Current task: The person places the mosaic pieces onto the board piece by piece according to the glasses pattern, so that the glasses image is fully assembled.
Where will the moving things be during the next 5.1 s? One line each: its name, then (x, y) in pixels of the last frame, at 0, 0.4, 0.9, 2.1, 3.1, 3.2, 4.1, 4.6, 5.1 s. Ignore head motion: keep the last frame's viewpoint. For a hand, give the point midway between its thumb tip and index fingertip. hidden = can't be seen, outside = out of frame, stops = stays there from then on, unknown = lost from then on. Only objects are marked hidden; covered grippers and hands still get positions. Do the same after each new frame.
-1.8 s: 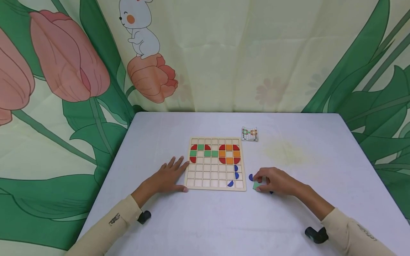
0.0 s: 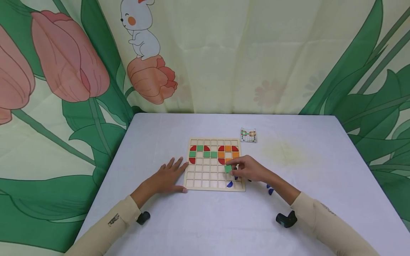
green square tile: (228, 169) (221, 163) (211, 160) (199, 161) stops
right hand: (229, 171) (222, 166) (213, 162) (201, 162) (201, 162) (201, 162) (250, 165) (273, 175) (273, 176)

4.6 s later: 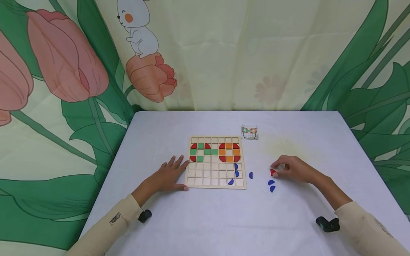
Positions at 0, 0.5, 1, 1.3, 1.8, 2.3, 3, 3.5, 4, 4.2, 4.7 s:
red quarter-circle tile: (273, 172) (273, 172) (274, 171) (273, 169) (259, 165) (240, 164) (230, 158) (221, 155) (213, 156) (211, 157) (208, 157)
right hand: (275, 173) (275, 173) (276, 175) (273, 172) (259, 169) (242, 166) (231, 160) (223, 157) (214, 158) (212, 158) (208, 158)

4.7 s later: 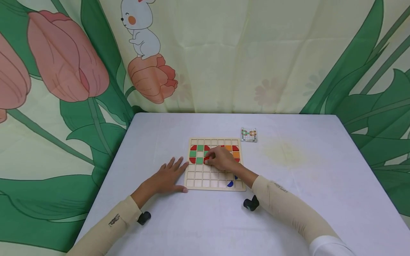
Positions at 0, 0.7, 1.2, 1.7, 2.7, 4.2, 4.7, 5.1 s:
blue semicircle tile: (250, 179) (250, 179) (250, 179) (250, 179) (250, 177) (246, 168) (231, 169) (219, 168)
right hand: (207, 161) (207, 162) (209, 161) (233, 165) (252, 178) (247, 171) (232, 172) (221, 170)

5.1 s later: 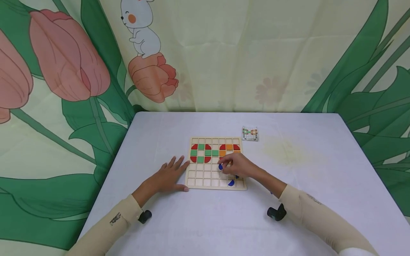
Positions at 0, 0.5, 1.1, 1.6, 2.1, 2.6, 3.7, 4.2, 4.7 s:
blue semicircle tile: (220, 167) (206, 167) (197, 166) stops
right hand: (222, 169) (208, 169) (197, 169) (196, 168) (195, 168) (195, 167) (243, 167) (269, 179) (271, 182)

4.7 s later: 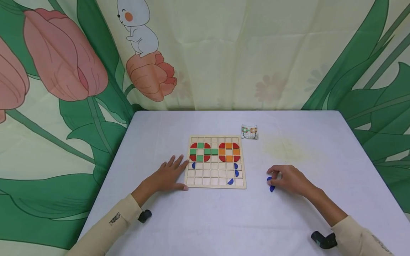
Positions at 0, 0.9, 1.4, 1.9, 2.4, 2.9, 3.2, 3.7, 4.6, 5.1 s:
blue semicircle tile: (269, 180) (268, 178) (263, 176) (247, 169) (232, 169) (211, 167) (203, 167) (194, 172) stops
right hand: (271, 180) (270, 181) (265, 179) (248, 172) (233, 171) (213, 169) (205, 170) (195, 175) (193, 174) (201, 170)

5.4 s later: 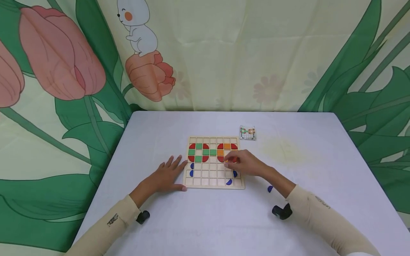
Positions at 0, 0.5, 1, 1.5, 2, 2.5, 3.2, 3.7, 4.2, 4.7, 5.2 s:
blue semicircle tile: (270, 188) (270, 188) (270, 188) (270, 187) (270, 185) (269, 184) (266, 184) (246, 179) (229, 176) (219, 173) (209, 175)
right hand: (227, 166) (265, 178) (271, 188) (271, 187) (271, 186) (272, 187) (266, 188) (247, 183) (230, 180) (219, 176) (210, 177)

